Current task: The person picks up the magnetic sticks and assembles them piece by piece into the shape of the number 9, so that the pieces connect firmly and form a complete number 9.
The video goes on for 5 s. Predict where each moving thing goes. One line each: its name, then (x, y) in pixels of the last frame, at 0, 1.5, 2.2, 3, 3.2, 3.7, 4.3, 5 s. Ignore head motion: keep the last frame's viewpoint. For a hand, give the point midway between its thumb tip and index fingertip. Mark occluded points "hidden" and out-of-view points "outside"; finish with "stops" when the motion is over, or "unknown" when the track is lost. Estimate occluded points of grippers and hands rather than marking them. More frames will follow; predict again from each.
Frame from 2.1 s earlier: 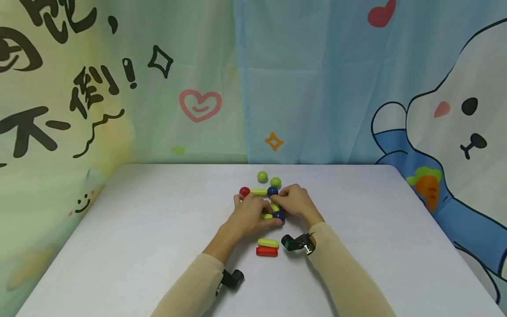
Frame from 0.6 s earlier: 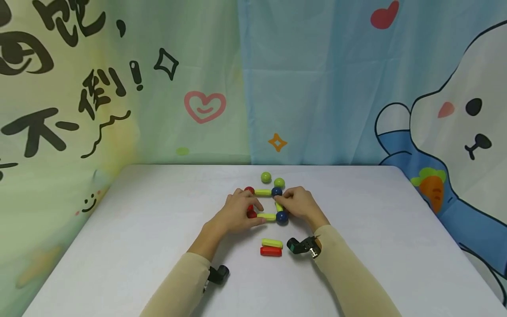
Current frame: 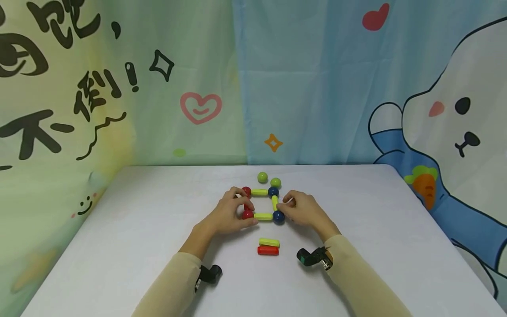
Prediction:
yellow-green magnetic stick: (269, 242) (269, 242) (269, 242) (276, 236) (277, 234) (284, 231) stops
right hand: (286, 203) (277, 226) (275, 239) (278, 236) (280, 233) (288, 229) (290, 227) (290, 219)

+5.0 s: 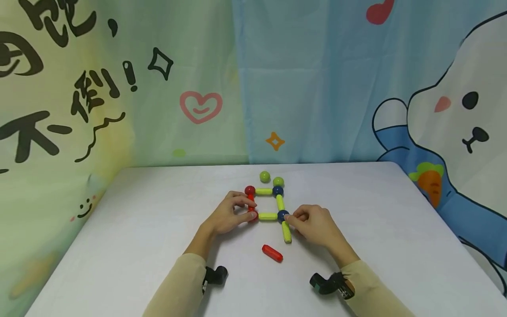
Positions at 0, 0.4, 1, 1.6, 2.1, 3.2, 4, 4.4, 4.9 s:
green magnetic ball: (278, 181) (278, 181) (278, 181) (278, 181) (278, 181) (292, 188) (300, 198) (303, 205) (308, 214)
right hand: (293, 219) (294, 205) (294, 190) (289, 180) (286, 181) (293, 187) (302, 197) (305, 202) (310, 212)

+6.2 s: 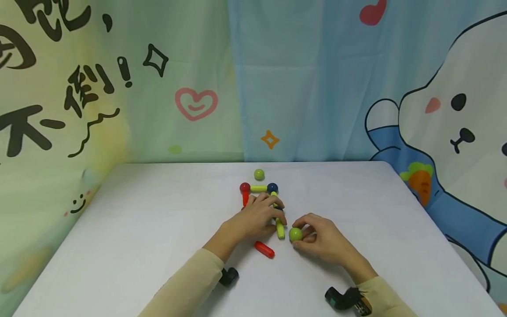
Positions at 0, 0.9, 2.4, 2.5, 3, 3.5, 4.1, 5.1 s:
green magnetic ball: (295, 234) (283, 243) stops
green magnetic ball: (259, 174) (259, 174) (259, 174) (259, 174) (259, 174) (259, 174) (260, 174) (252, 164)
left hand: (286, 224) (286, 224) (269, 185) (268, 181) (267, 173) (271, 172) (271, 174) (265, 165)
right hand: (298, 234) (288, 243) stops

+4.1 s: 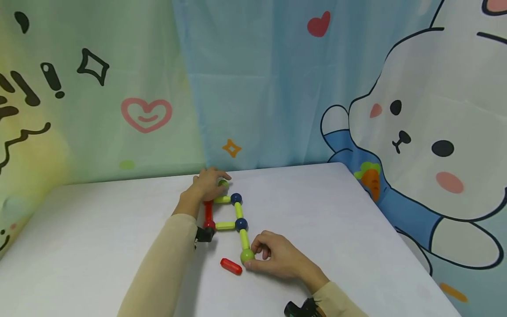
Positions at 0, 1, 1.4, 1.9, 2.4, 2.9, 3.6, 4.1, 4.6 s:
green magnetic ball: (223, 183) (213, 174) (202, 190) (192, 223) (189, 248) stops
left hand: (235, 182) (227, 175) (217, 189) (208, 219) (203, 244) (198, 250) (212, 250) (226, 254) (234, 261)

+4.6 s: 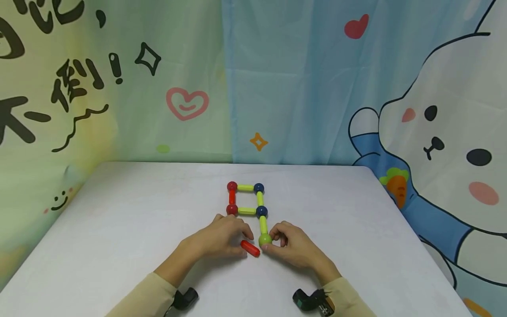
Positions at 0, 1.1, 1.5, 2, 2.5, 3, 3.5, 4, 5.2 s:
red magnetic stick: (250, 248) (246, 238) stops
green magnetic ball: (215, 231) (215, 231) (215, 231) (215, 231) (215, 231) (215, 231) (216, 232) (213, 235) (226, 237)
left hand: (256, 245) (254, 237) (256, 240) (252, 238) (245, 235) (236, 230) (226, 233) (223, 234) (235, 236)
right hand: (272, 241) (271, 241) (271, 241) (272, 240) (270, 233) (265, 222) (252, 233) (252, 240) (254, 238)

